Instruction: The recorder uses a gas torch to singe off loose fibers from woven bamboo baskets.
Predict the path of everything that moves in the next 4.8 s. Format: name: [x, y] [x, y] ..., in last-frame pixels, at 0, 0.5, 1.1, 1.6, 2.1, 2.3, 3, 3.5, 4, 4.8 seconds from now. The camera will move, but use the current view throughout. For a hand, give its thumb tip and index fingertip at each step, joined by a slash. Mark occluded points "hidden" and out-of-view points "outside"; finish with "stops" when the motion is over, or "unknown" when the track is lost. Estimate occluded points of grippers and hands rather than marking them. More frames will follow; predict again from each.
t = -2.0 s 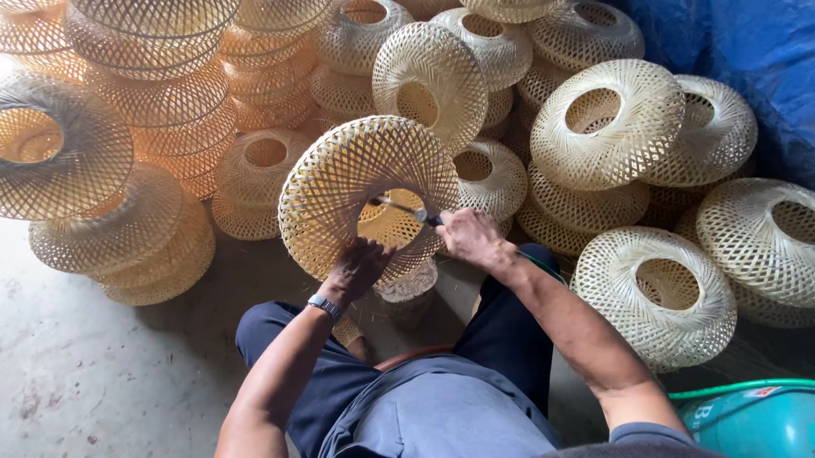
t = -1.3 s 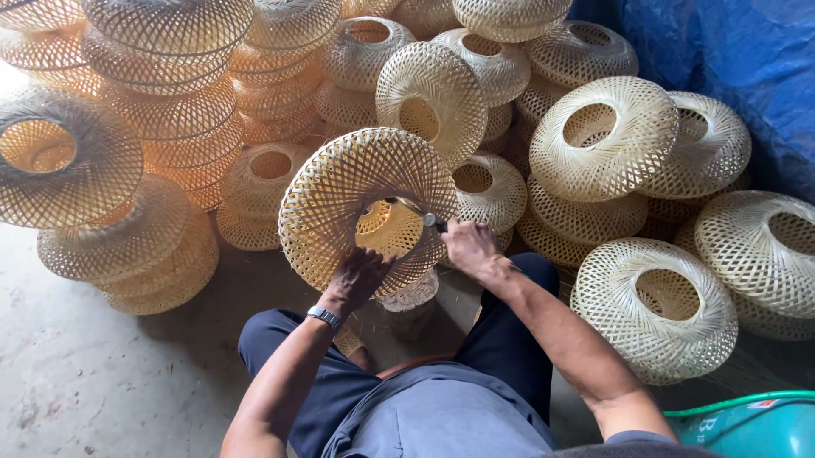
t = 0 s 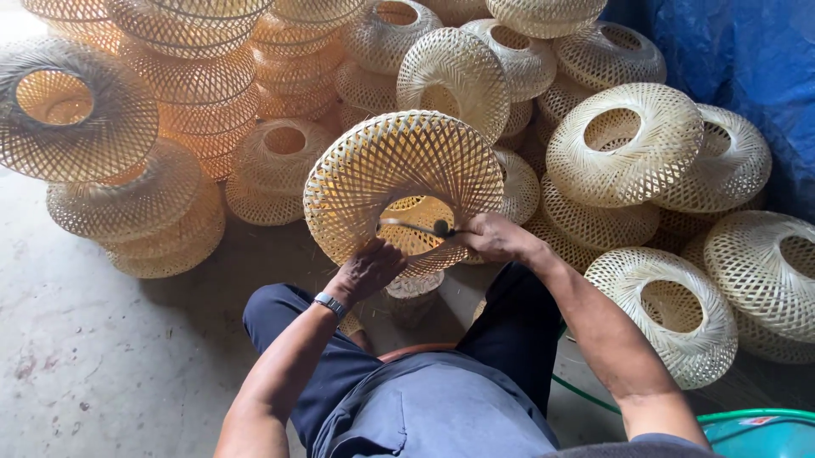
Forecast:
woven bamboo basket: [402, 193] [389, 217] [383, 230] [376, 254] [371, 253] [371, 251] [381, 232] [364, 180] [346, 161] [339, 167]
gas torch with green hose: [430, 229] [458, 231] [452, 220] [498, 236] [459, 221] [467, 208] [507, 200] [501, 210] [489, 215] [470, 213]
left hand: [392, 273]/[404, 259] [407, 270]/[406, 267] [396, 288]/[402, 258] [375, 294]/[375, 269] [399, 278]/[384, 249] [403, 262]/[386, 252] [353, 191]/[363, 205] [325, 152]/[340, 172] [304, 160]/[329, 165] [288, 163]/[311, 160]
right hand: [454, 241]/[448, 242] [479, 242]/[482, 245] [494, 243]/[497, 246] [523, 257]/[537, 276] [483, 237]/[494, 251] [487, 221]/[500, 237] [530, 219]/[536, 238] [540, 242]/[538, 260] [531, 247]/[527, 263] [511, 249]/[508, 258]

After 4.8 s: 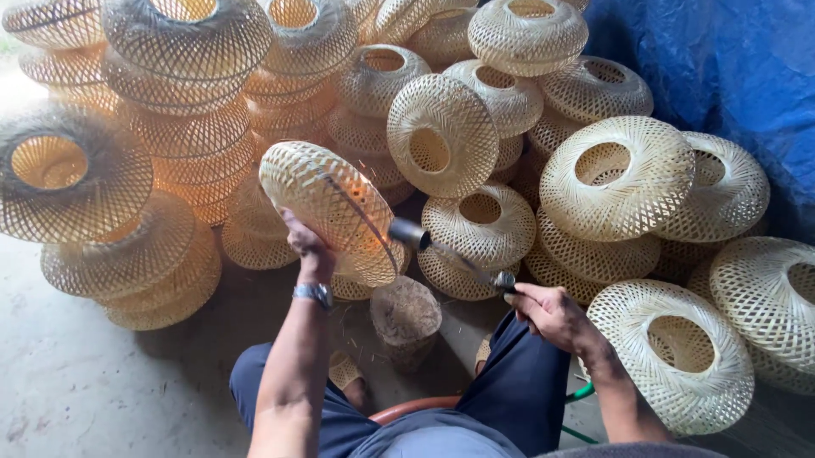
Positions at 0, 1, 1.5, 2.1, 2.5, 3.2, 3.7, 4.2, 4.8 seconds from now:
woven bamboo basket: [332, 214] [327, 227] [333, 217] [332, 211] [329, 196] [326, 206] [313, 205] [288, 177] [294, 175]
gas torch with green hose: [466, 262] [468, 269] [468, 256] [472, 246] [476, 261] [473, 245] [466, 254] [454, 283] [466, 255]
left hand: [281, 214]/[305, 207] [268, 232]/[298, 221] [296, 228]/[313, 230] [279, 221]/[304, 215] [280, 212]/[303, 204] [258, 211]/[288, 206] [242, 216]/[286, 200] [239, 212]/[265, 211] [247, 210]/[273, 209]
right hand: [510, 300]/[508, 308] [518, 300]/[522, 311] [512, 289]/[516, 304] [521, 282]/[525, 295] [529, 288]/[530, 299] [518, 288]/[515, 296] [507, 290]/[516, 305] [502, 308]/[499, 306] [513, 290]/[522, 306]

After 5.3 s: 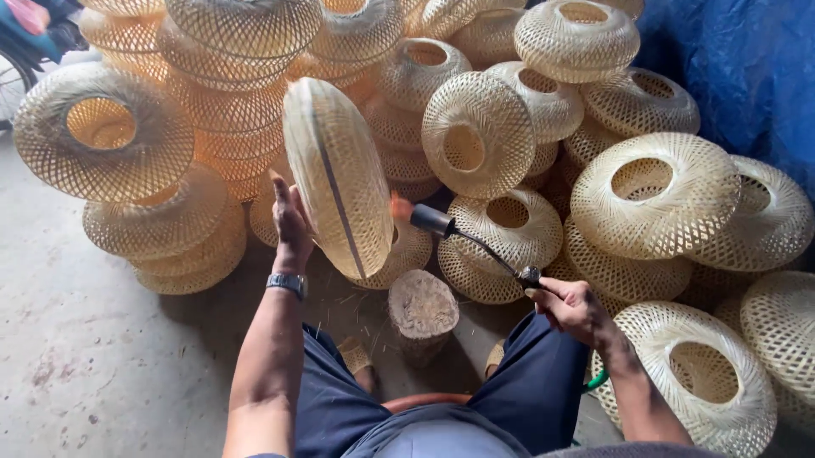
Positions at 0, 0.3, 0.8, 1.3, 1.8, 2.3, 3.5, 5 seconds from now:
woven bamboo basket: [337, 178] [340, 183] [356, 195] [350, 191] [364, 221] [327, 209] [354, 231] [332, 260]
gas torch with green hose: [492, 252] [489, 251] [483, 248] [490, 237] [489, 242] [474, 262] [479, 190] [534, 175]
left hand: [277, 185]/[310, 185] [289, 189]/[316, 189] [279, 189]/[334, 187] [283, 199]/[333, 194] [300, 208]/[333, 224] [308, 209]/[318, 218] [301, 226]/[319, 228] [282, 251]/[305, 235]
right hand: [533, 298]/[539, 315] [531, 299]/[533, 311] [528, 292]/[531, 307] [532, 274]/[537, 287] [539, 273]/[541, 282] [524, 294]/[516, 288] [526, 218]/[531, 212] [585, 190]/[582, 197]

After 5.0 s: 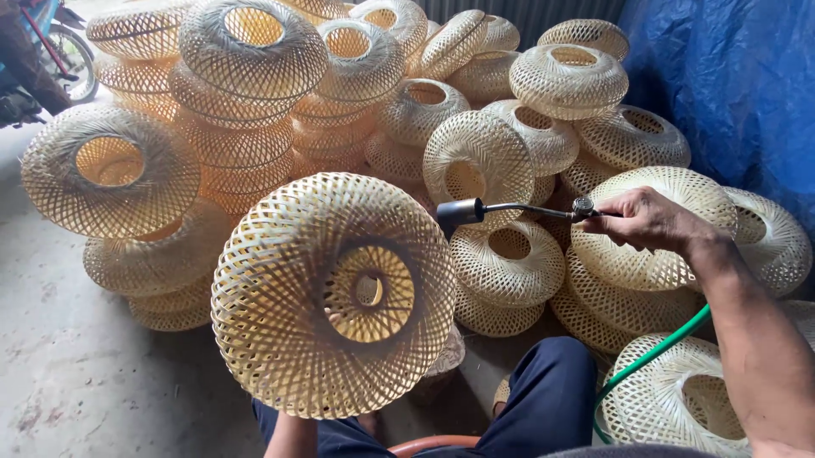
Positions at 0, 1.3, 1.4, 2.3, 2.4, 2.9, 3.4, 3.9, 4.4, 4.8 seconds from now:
woven bamboo basket: [334, 295] [339, 286] [337, 289] [308, 260] [306, 256] [309, 248] [316, 253] [320, 260] [291, 256] [327, 270]
gas torch with green hose: [532, 209] [470, 237] [459, 222] [488, 252] [484, 255] [466, 237] [448, 233] [443, 219] [485, 253] [446, 205]
left hand: [284, 288]/[306, 270] [238, 353]/[266, 323] [232, 353]/[262, 322] [251, 285]/[279, 256] [252, 285]/[277, 256] [255, 294]/[283, 262] [255, 291]/[287, 263] [254, 280]/[285, 260] [260, 302]/[291, 283] [263, 289]/[301, 267]
right hand: [583, 223]/[581, 230] [520, 241]/[517, 241] [516, 229]/[508, 232] [539, 262]/[534, 265] [533, 269]/[535, 274] [513, 252]/[511, 252] [501, 249]/[502, 248] [498, 231]/[496, 228] [534, 271]/[526, 279] [489, 228]/[489, 229]

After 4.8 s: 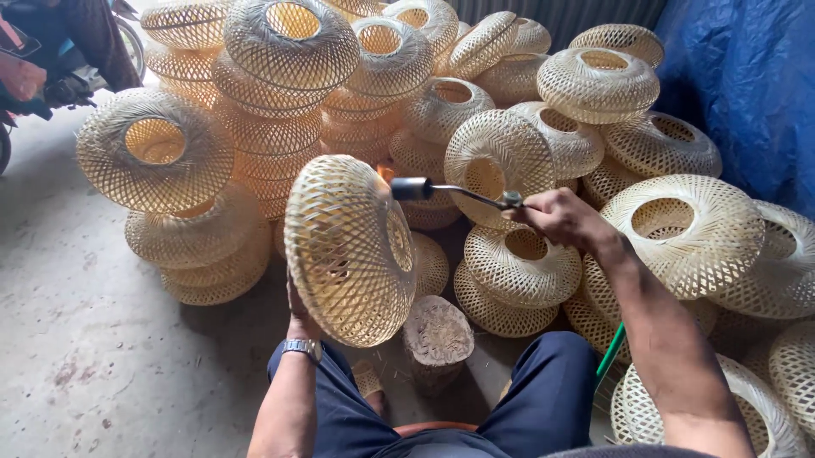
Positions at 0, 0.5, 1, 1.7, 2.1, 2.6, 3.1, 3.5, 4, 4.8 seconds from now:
woven bamboo basket: [350, 251] [341, 253] [318, 243] [315, 241] [351, 250] [339, 246] [325, 247] [349, 259] [302, 241] [251, 274]
gas torch with green hose: [469, 193] [450, 250] [495, 264] [507, 240] [479, 197] [473, 226] [501, 214] [463, 195] [469, 249] [350, 162]
left hand: [290, 263]/[326, 246] [281, 258]/[307, 241] [266, 259]/[291, 235] [290, 246]/[320, 239] [294, 242]/[318, 234] [269, 270]/[308, 245] [278, 273]/[305, 259] [292, 267]/[316, 256] [239, 260]/[269, 236] [186, 274]/[209, 278]
right hand: [510, 217]/[509, 219] [505, 258]/[501, 265] [534, 280]/[550, 296] [548, 257]/[555, 276] [532, 210]/[535, 227] [528, 233]/[522, 243] [550, 232]/[549, 246] [508, 211]/[515, 229] [512, 258]/[514, 270] [391, 166]/[405, 180]

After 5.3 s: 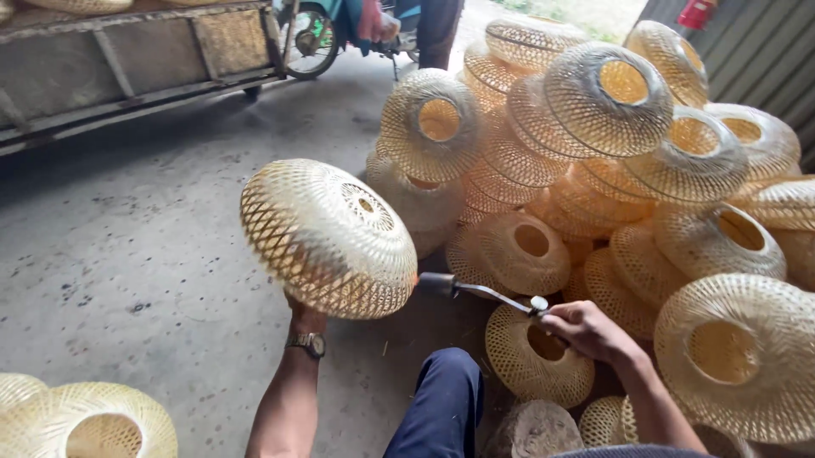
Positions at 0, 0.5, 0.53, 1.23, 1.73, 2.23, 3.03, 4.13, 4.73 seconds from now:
woven bamboo basket: [329, 238] [294, 315] [279, 321] hidden hidden hidden hidden hidden hidden
gas torch with green hose: [499, 298] [492, 272] [493, 273] [558, 304] [706, 361] [798, 413] [763, 416] [661, 454] [661, 436]
woven bamboo basket: [741, 356] [741, 356] [741, 356] [741, 356] [741, 356] [741, 356] [562, 359] [522, 400] [518, 380]
left hand: [286, 253]/[312, 236] [318, 291]/[302, 288] [313, 299]/[292, 295] unknown
right hand: [541, 316]/[539, 327] [531, 301]/[531, 302] [533, 301]/[534, 303] [583, 341]/[595, 347] [706, 412]/[722, 426] [779, 456]/outside outside outside outside

